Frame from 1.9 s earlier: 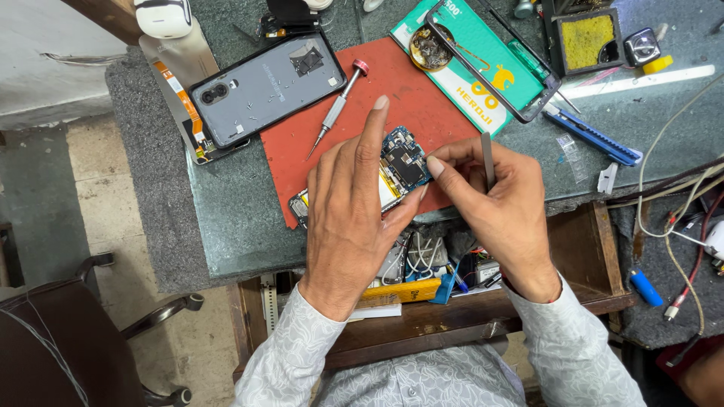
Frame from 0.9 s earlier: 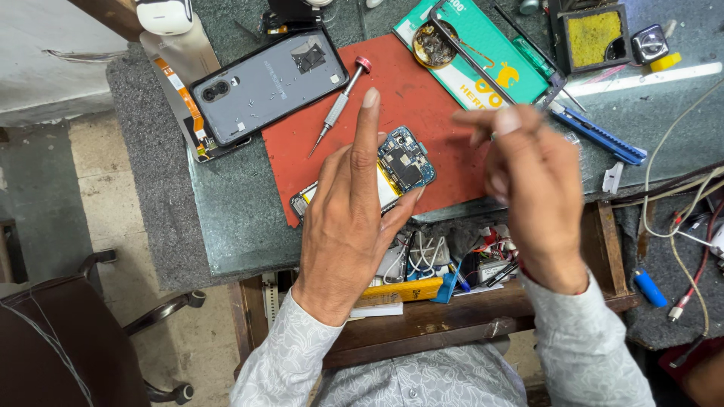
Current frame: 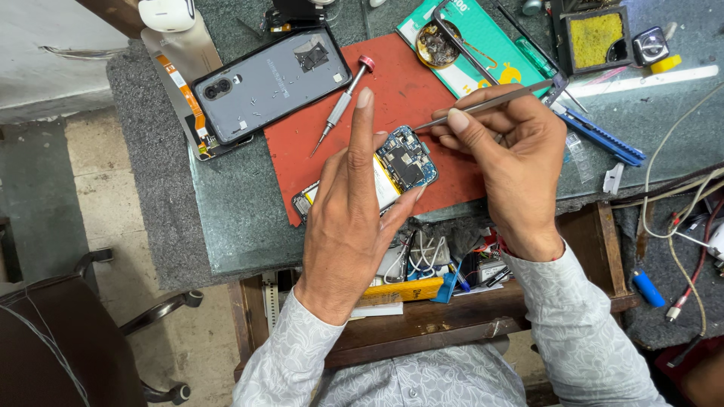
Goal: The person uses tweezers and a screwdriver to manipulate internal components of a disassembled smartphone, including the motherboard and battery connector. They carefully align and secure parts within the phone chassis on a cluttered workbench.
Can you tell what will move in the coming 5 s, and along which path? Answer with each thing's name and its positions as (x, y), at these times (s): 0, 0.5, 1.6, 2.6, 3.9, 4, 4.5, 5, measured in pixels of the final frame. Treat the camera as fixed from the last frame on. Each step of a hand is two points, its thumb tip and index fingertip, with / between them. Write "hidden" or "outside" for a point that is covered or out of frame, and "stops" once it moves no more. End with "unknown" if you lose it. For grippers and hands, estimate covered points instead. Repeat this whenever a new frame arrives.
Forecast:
metal tweezers: (484, 106) (473, 98) (468, 94) (504, 103) (432, 185) stops
left hand: (423, 197)/(361, 105) (421, 198)/(362, 102) (422, 198)/(362, 104) (418, 196)/(386, 115) (419, 197)/(389, 110) (419, 197)/(388, 111) (420, 199)/(387, 115) (420, 200)/(383, 112)
right hand: (457, 117)/(461, 104) (448, 108)/(448, 99) (447, 102)/(449, 96) (480, 107)/(486, 103) (429, 186)/(417, 138) stops

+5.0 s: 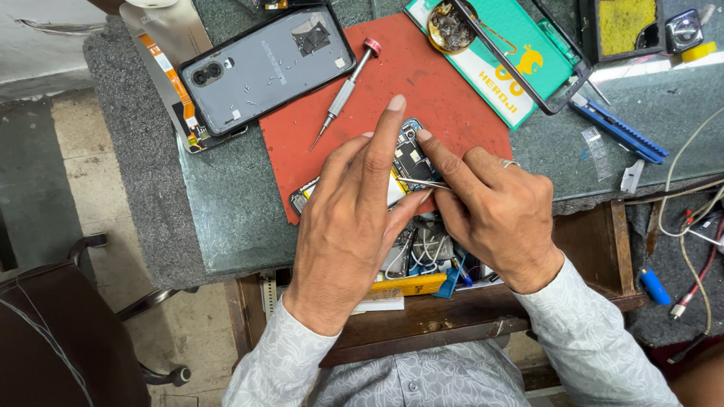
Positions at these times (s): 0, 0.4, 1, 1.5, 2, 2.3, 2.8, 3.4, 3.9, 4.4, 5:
opened smartphone with exposed motherboard and battery: (368, 177) (370, 176) (371, 173) (372, 170) (375, 173) (375, 173) (378, 175) (378, 176) (378, 175) (380, 173) (385, 172)
metal tweezers: (441, 185) (441, 185) (445, 184) (445, 184) (521, 211) (578, 230) (506, 235) (475, 246) (474, 247) (497, 189) (481, 185)
left hand: (429, 200)/(391, 105) (424, 205)/(401, 139) (421, 197)/(401, 131) (422, 197)/(399, 132) (422, 196)/(399, 127) (421, 201)/(414, 138) (416, 212)/(423, 155) (417, 212)/(423, 155) (416, 212)/(422, 156) (416, 210)/(425, 151) (413, 211)/(422, 120)
right hand: (437, 184)/(422, 131) (439, 182)/(423, 131) (438, 179)/(426, 131) (437, 176)/(426, 130) (508, 175)/(486, 161) (572, 209)/(519, 195) (474, 214)/(484, 197) (451, 227)/(453, 210) (454, 229)/(453, 211) (469, 172)/(475, 154) (462, 171)/(452, 144)

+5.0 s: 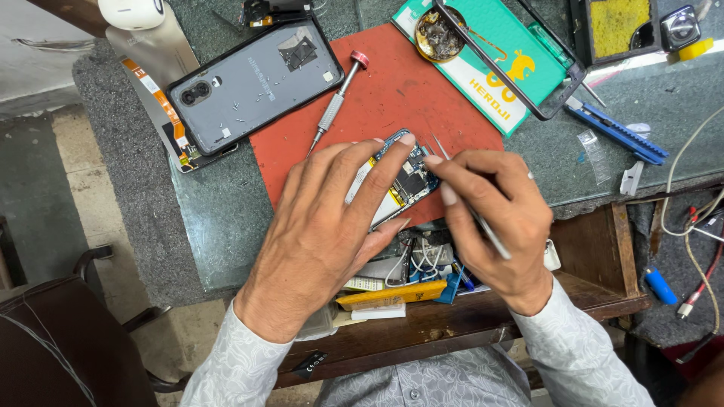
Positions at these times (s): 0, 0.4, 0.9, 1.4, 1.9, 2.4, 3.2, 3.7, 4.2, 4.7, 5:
opened smartphone with exposed motherboard and battery: (371, 192) (368, 200) (363, 200) (362, 199) (366, 199) (364, 200) (357, 206) (364, 234) (408, 296) (415, 307) (419, 313)
metal tweezers: (469, 201) (454, 178) (448, 177) (446, 179) (447, 178) (444, 178) (464, 198) (460, 205) (473, 262) (471, 274) (472, 280)
left hand: (402, 229)/(404, 141) (402, 233)/(387, 137) (403, 224)/(379, 136) (403, 224)/(380, 133) (406, 222)/(393, 151) (408, 222)/(378, 131) (381, 233)/(337, 174) (359, 218)/(349, 188) (401, 288)/(392, 241) (407, 304)/(394, 248) (409, 304)/(398, 251)
right hand: (450, 186)/(437, 161) (445, 186)/(423, 147) (441, 189)/(413, 145) (441, 190)/(413, 147) (439, 187)/(415, 142) (437, 191)/(410, 142) (427, 201)/(435, 162) (418, 216)/(424, 170) (426, 276)/(441, 232) (430, 282)/(441, 242) (432, 286)/(440, 247)

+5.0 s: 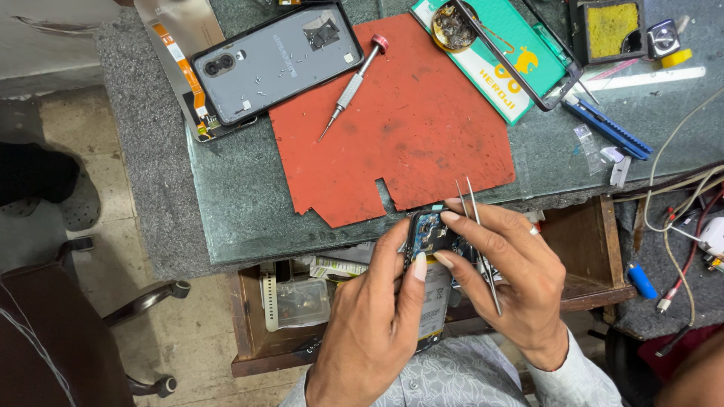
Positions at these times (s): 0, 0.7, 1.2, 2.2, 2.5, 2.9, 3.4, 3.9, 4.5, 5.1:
opened smartphone with exposed motherboard and battery: (428, 279) (419, 335) (424, 344) (419, 337) stops
metal tweezers: (480, 246) (480, 300) (482, 297) (515, 344) (495, 351) (481, 349) (469, 355) (500, 352) (489, 298) (482, 294)
left hand: (419, 271)/(407, 224) (389, 288)/(409, 275) (400, 292)/(414, 289) (395, 277)/(412, 277) stops
right hand: (440, 255)/(451, 215) (445, 300)/(446, 277) (436, 301)/(436, 290) (480, 339)/(480, 321) (466, 343)/(464, 324) (457, 345)/(454, 329) (448, 348)/(446, 338) (481, 343)/(475, 334) (459, 318)/(468, 303) (455, 322)/(465, 302)

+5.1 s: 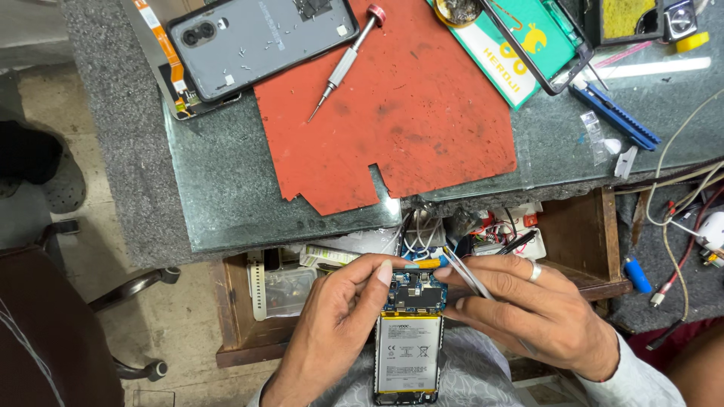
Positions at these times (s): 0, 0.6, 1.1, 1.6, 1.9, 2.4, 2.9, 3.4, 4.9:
opened smartphone with exposed motherboard and battery: (411, 337) (409, 341) (414, 342) (414, 346) (415, 343) (417, 342) (417, 342) (416, 339) (406, 288)
metal tweezers: (480, 289) (471, 311) (484, 274) (453, 255) (458, 260) (457, 257) (460, 260) (461, 255) (462, 203)
left hand: (387, 271)/(409, 272) (389, 274)/(412, 276) (398, 280)/(415, 279) (401, 286)/(416, 284) (401, 284)/(412, 286) (390, 277)/(412, 282) (398, 292)/(416, 259) (405, 288)/(418, 257) (401, 265)/(392, 202)
right hand: (450, 318)/(462, 298) (451, 319)/(468, 310) (447, 302)/(454, 280) (424, 298)/(436, 278) (425, 297)/(435, 279) (422, 292)/(441, 280) (427, 293)/(445, 283) (427, 288)/(443, 280) (437, 261)/(430, 211)

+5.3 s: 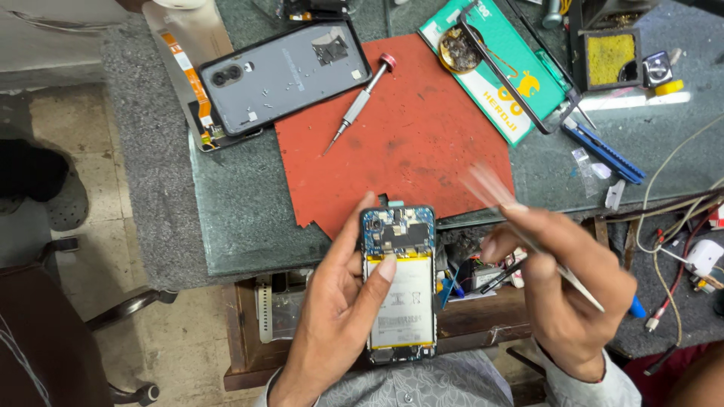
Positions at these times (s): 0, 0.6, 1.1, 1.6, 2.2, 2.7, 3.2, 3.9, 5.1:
opened smartphone with exposed motherboard and battery: (399, 284) (394, 259) (393, 254) (393, 253) (399, 262) (401, 268) (401, 268) (401, 267) (407, 265)
metal tweezers: (537, 243) (454, 285) (449, 282) (482, 273) (444, 256) (447, 256) (441, 265) (443, 282) (489, 281)
left hand: (391, 265)/(367, 198) (383, 238)/(349, 167) (383, 232)/(355, 163) (384, 229)/(365, 164) (397, 240)/(383, 170) (401, 245)/(394, 176) (398, 245)/(390, 175) stops
right hand: (511, 253)/(507, 209) (438, 276)/(425, 254) (440, 277)/(423, 249) (443, 270)/(447, 246) (419, 247)/(399, 203) (424, 250)/(403, 212) (419, 250)/(403, 210) (416, 246)/(407, 214) (438, 250)/(434, 223)

